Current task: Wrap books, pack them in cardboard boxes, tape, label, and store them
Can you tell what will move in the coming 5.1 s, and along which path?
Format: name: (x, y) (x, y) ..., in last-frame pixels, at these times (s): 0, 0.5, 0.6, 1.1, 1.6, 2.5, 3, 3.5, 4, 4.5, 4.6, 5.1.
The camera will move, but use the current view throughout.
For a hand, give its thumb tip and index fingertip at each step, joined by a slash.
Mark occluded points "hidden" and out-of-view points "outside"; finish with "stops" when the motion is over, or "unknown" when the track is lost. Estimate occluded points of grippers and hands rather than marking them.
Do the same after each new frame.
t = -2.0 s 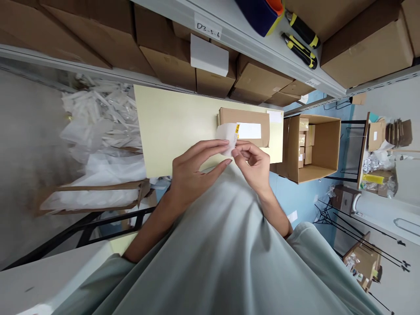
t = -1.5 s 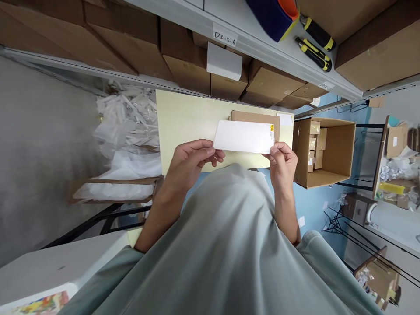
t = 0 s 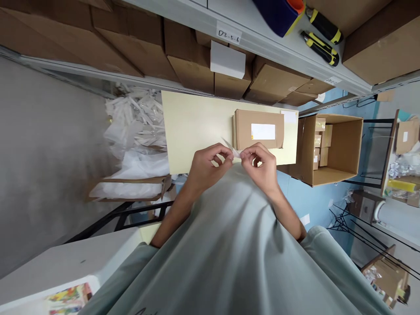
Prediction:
white shipping label with yellow mark: (232, 150) (270, 146) (274, 148) (280, 139) (272, 137) (271, 142) (262, 131) stops
right hand: (243, 155)/(242, 158) (281, 151)/(280, 154) (282, 153)/(281, 155) (278, 151)/(276, 154) (271, 153)/(266, 155) (284, 140)/(282, 144) (272, 131)/(271, 133) (273, 131)/(271, 133) (274, 132)/(271, 134) (271, 132)/(270, 134) (269, 133)/(270, 134) (265, 133)/(259, 125)

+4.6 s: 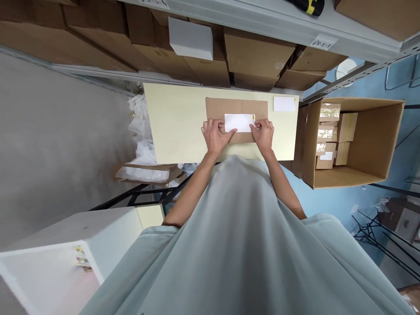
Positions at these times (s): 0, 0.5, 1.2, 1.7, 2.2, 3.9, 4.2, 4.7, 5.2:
white shipping label with yellow mark: (240, 123) (238, 122) (239, 119) (238, 122) (238, 122) (349, 137) (365, 166) hidden hidden
small taped cardboard box: (238, 120) (238, 120) (238, 120) (238, 120) (235, 122) (337, 144) (356, 165) (343, 168) (313, 166)
left hand: (236, 129)/(224, 127) (234, 120)/(235, 116) (238, 128)/(237, 113) (232, 140)/(233, 124) (220, 145)/(203, 125) (325, 144)/(311, 142) (349, 160)/(343, 155) (331, 166)/(325, 168) unknown
right hand: (251, 124)/(253, 125) (241, 124)/(236, 115) (242, 126)/(242, 113) (250, 120)/(252, 107) (264, 138)/(264, 133) (350, 169)/(347, 159) (358, 188)/(351, 183) (364, 166)/(358, 164) (328, 167)/(328, 161)

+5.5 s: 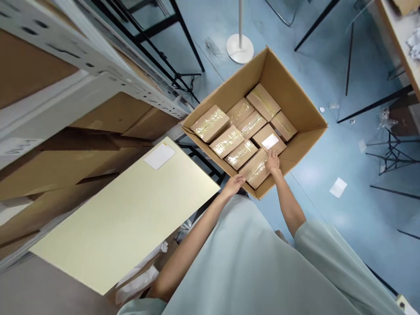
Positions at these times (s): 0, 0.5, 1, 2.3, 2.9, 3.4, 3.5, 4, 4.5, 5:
small taped cardboard box: (257, 169) (266, 167) (266, 167) hidden hidden hidden hidden hidden hidden hidden
left hand: (250, 178)/(246, 177) (179, 205)/(194, 200) outside outside outside unknown
right hand: (267, 161)/(270, 151) (206, 180)/(208, 167) outside/(12, 295) unknown

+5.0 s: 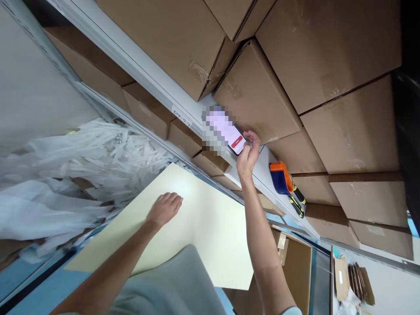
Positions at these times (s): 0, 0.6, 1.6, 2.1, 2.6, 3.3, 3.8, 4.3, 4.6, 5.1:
left hand: (182, 199)/(180, 203) (182, 199)/(180, 203) (182, 198)/(181, 203) outside unknown
right hand: (247, 143)/(247, 131) (250, 145)/(250, 133) (239, 145)/(238, 132) (247, 150)/(246, 138) unknown

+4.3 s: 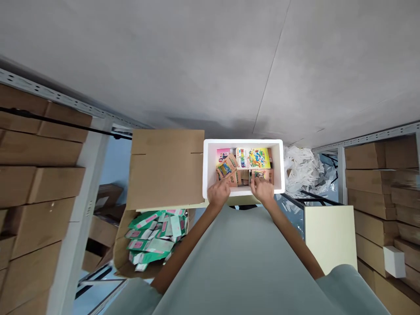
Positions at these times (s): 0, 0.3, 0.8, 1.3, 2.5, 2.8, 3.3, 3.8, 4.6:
yellow and white illustrated book: (253, 158) (253, 158) (253, 158) (255, 158) (365, 306) outside outside (406, 304) (410, 298)
left hand: (224, 183)/(227, 184) (225, 184)/(229, 181) (226, 183)/(229, 183) (228, 184)/(231, 184) outside outside outside outside/(412, 305) outside/(412, 277)
right hand: (252, 180)/(254, 183) (253, 181)/(255, 185) (248, 175)/(249, 174) (249, 166)/(246, 166) outside outside outside outside outside

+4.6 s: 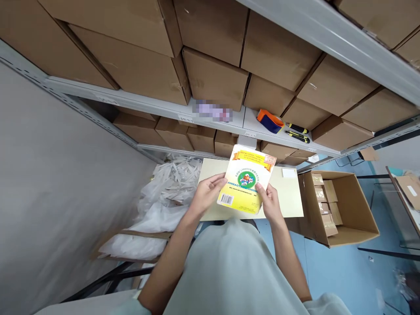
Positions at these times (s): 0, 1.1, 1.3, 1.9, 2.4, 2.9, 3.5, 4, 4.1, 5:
yellow and white illustrated book: (246, 179) (239, 182) (239, 183) (250, 179) (248, 187) (242, 177) (237, 189) (240, 177) (245, 180) (228, 175)
left hand: (229, 180)/(229, 173) (219, 187)/(214, 176) (225, 197)/(227, 192) (245, 201)/(247, 193) (237, 201)/(236, 193) (239, 198)/(239, 190) (225, 197)/(226, 192) (237, 196)/(238, 190) (244, 201)/(247, 193) (231, 187)/(229, 182)
right hand: (257, 182)/(248, 180) (254, 186)/(246, 181) (256, 188)/(248, 183) (240, 193)/(241, 189) (257, 194)/(252, 190) (243, 195)/(242, 187) (251, 193)/(244, 192) (240, 192)/(240, 186) (239, 191)/(240, 188) (240, 187)/(239, 180)

